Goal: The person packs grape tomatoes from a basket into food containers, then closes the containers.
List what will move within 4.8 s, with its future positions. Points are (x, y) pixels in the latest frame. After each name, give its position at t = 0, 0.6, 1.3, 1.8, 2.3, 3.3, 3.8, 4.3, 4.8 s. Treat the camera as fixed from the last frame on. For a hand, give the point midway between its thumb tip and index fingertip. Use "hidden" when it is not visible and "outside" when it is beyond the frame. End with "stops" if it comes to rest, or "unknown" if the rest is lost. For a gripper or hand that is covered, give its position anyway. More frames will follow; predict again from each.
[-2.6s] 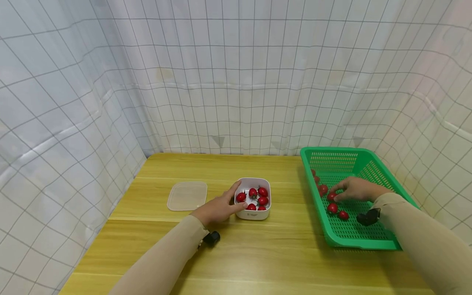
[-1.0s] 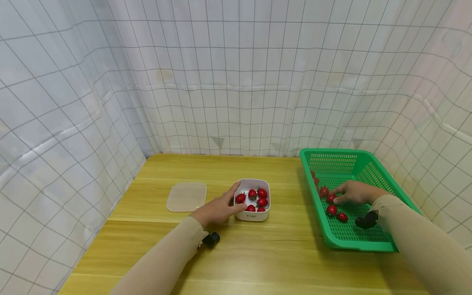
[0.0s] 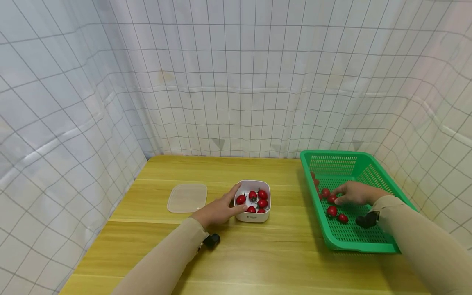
red grape tomato: (332, 199) (337, 193) (331, 180) (321, 175) (308, 176) (284, 181) (272, 188) (267, 190) (263, 193)
right hand: (325, 200) (328, 195) (322, 183) (311, 177) (298, 177) (274, 183) (263, 190) (258, 192) (253, 194)

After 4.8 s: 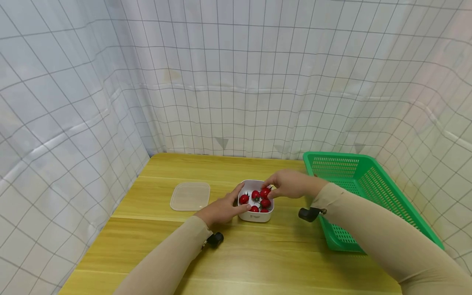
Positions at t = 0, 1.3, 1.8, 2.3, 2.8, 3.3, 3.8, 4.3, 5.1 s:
red grape tomato: (266, 193) (260, 205) stops
right hand: (257, 194) (325, 196) (332, 216) (333, 218) (333, 216) (320, 210) (316, 213) stops

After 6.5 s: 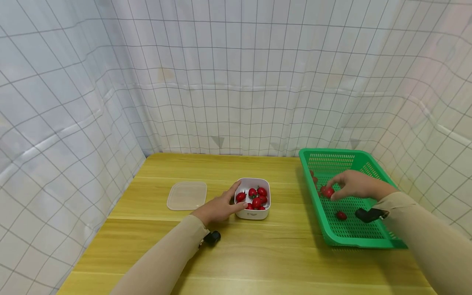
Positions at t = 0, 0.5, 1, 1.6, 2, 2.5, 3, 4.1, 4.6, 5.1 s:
red grape tomato: (329, 193) (325, 181) (311, 177) (292, 174) (283, 175) (273, 177) (268, 180) (261, 185) (259, 194) (256, 200)
right hand: (320, 195) (315, 185) (302, 181) (284, 175) (275, 177) (266, 181) (261, 184) (253, 187) (251, 188) (267, 180)

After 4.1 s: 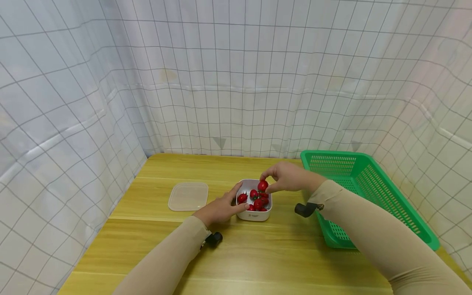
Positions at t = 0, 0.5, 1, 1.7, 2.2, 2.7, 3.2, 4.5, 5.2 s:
red grape tomato: (263, 186) (260, 195) (257, 202) stops
right hand: (255, 189) (253, 189) (269, 181) (328, 205) (331, 213) (331, 215) stops

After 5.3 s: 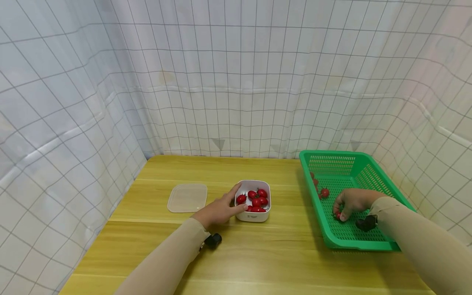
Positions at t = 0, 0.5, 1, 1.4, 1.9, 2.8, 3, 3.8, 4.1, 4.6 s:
red grape tomato: (338, 216) (338, 216) (339, 214) (338, 197) (319, 179) (291, 173) (285, 173) (267, 179) (264, 180) (263, 182)
right hand: (330, 217) (330, 217) (331, 214) (327, 199) (308, 181) (281, 174) (276, 175) (258, 181) (255, 183) (254, 184)

